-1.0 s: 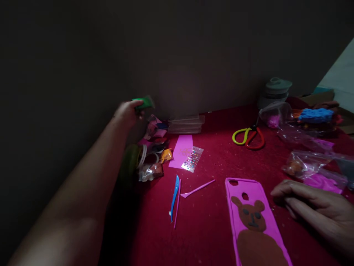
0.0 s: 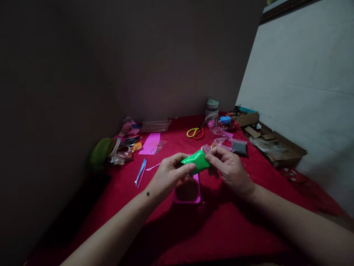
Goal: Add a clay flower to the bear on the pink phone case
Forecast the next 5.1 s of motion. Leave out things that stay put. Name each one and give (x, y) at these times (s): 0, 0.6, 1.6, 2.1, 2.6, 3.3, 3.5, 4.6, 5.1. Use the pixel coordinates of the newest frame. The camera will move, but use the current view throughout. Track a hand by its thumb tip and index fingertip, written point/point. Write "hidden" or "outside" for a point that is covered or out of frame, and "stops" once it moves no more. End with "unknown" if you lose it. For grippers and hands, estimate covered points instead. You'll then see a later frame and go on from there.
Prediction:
bag of green clay: (197, 160) (205, 167) (200, 175) (197, 173) (199, 173) (197, 179) (197, 177) (198, 173) (198, 174)
left hand: (198, 167)/(195, 163) (203, 175)/(202, 176) (198, 174)/(198, 184) (200, 177)/(198, 188) (195, 179)/(193, 187) (189, 180)/(187, 185) (187, 177)/(185, 181) (192, 178)/(196, 184) (193, 178)/(198, 177)
right hand: (205, 155)/(209, 163) (198, 171)/(191, 159) (199, 175)/(188, 163) (199, 183)/(204, 180) (202, 178)/(205, 189) (199, 185)/(189, 167) (198, 182)/(192, 173) (197, 179)/(192, 160) (198, 180)/(192, 160)

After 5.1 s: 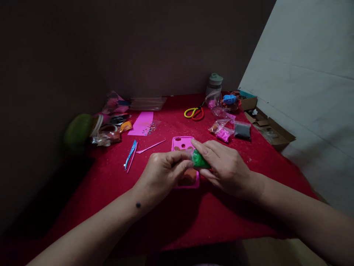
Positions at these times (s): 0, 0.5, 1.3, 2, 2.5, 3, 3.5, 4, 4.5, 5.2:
bag of green clay: (199, 158) (197, 161) (204, 148) (204, 153) (204, 166) (217, 178) (218, 181) (228, 197) (224, 198) (223, 198)
left hand: (193, 163)/(198, 162) (192, 165)/(197, 169) (182, 150)/(186, 151) (188, 159)/(189, 160) (190, 160)/(189, 153) (198, 169)/(193, 182) (197, 176)/(191, 189) (202, 198)/(198, 209) (206, 197)/(202, 208) (203, 205)/(198, 206)
right hand: (198, 165)/(192, 142) (196, 165)/(190, 143) (203, 154)/(198, 132) (195, 161)/(195, 148) (199, 151)/(200, 158) (196, 165)/(199, 171) (202, 176)/(203, 181) (208, 194)/(212, 197) (209, 193)/(215, 199) (211, 194)/(213, 200)

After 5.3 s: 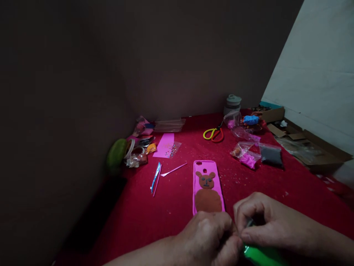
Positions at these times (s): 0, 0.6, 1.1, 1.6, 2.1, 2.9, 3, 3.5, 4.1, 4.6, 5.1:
bag of green clay: (261, 255) (260, 246) (259, 240) (280, 207) (262, 208) stops
bag of pink clay: (249, 159) (249, 159) (249, 159) (249, 159) (246, 155) (220, 194) (222, 192) (224, 202) (228, 205) (243, 235) (246, 243)
left hand: (235, 247)/(231, 249) (232, 249)/(228, 251) (232, 245)/(229, 249) (240, 240)/(231, 253) (241, 241)/(231, 255) (226, 198)/(223, 195) (223, 195)/(222, 195) (227, 203)/(227, 203) (222, 197)/(220, 181) (230, 227)/(233, 237) (230, 222)/(229, 232)
right hand: (243, 240)/(246, 248) (243, 234)/(248, 241) (244, 221)/(251, 232) (256, 187)/(268, 194) (242, 158)/(243, 150) (224, 190)/(221, 187) (227, 178)/(230, 186) (229, 193)/(228, 193) (227, 198)/(237, 196) (240, 221)/(236, 224) (232, 209)/(229, 215)

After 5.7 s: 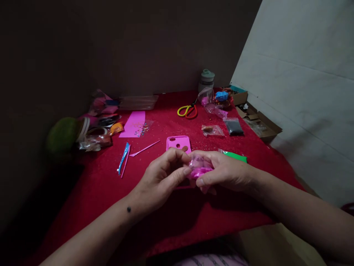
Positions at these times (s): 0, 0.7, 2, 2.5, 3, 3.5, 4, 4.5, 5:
bag of pink clay: (200, 168) (200, 167) (199, 172) (200, 173) (200, 177) (203, 178) (203, 182) (204, 183) (203, 176)
left hand: (193, 169)/(191, 165) (197, 172)/(193, 171) (204, 186)/(211, 166) (204, 188)/(209, 172) (203, 189)/(203, 186) (189, 182)/(200, 189) (196, 185)/(201, 191) (195, 186)/(197, 191) (192, 177)/(195, 180)
right hand: (195, 187)/(187, 170) (197, 185)/(186, 166) (203, 172)/(181, 157) (204, 176)/(181, 156) (204, 182)/(180, 158) (207, 187)/(181, 157) (204, 190)/(181, 162) (203, 189)/(179, 163) (203, 184)/(188, 169)

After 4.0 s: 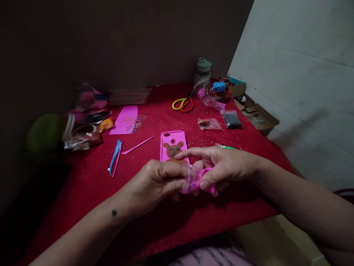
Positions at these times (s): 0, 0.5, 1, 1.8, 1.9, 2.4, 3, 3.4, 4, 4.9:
bag of pink clay: (198, 180) (199, 181) (198, 174) (198, 174) (197, 175) (197, 174) (209, 192) (207, 181) (210, 144) (214, 129)
left hand: (191, 184)/(197, 189) (190, 184)/(192, 190) (186, 175)/(190, 179) (185, 176)/(184, 182) (185, 176)/(185, 183) (187, 173)/(186, 178) (198, 208)/(206, 203) (194, 195)/(201, 187) (177, 164)/(181, 165) (186, 168)/(181, 162)
right hand: (199, 190)/(175, 159) (198, 188)/(173, 160) (198, 184)/(183, 167) (197, 182)/(178, 161) (198, 183)/(177, 162) (197, 184)/(177, 163) (228, 228)/(178, 187) (215, 215)/(197, 199) (207, 160)/(203, 158) (204, 125)/(206, 130)

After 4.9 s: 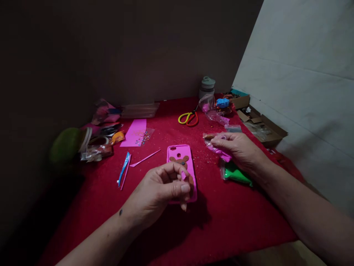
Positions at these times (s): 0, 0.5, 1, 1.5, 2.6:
bag of pink clay: (220, 149) (213, 154) stops
left hand: (193, 186)/(188, 179) (186, 170)/(189, 184) (188, 178)/(191, 179) (183, 173)/(191, 169) (182, 167)/(188, 187)
right hand: (209, 141)/(212, 146) (215, 138)/(211, 137) (214, 144)/(209, 144) (212, 147)/(207, 148) (211, 152)/(205, 153)

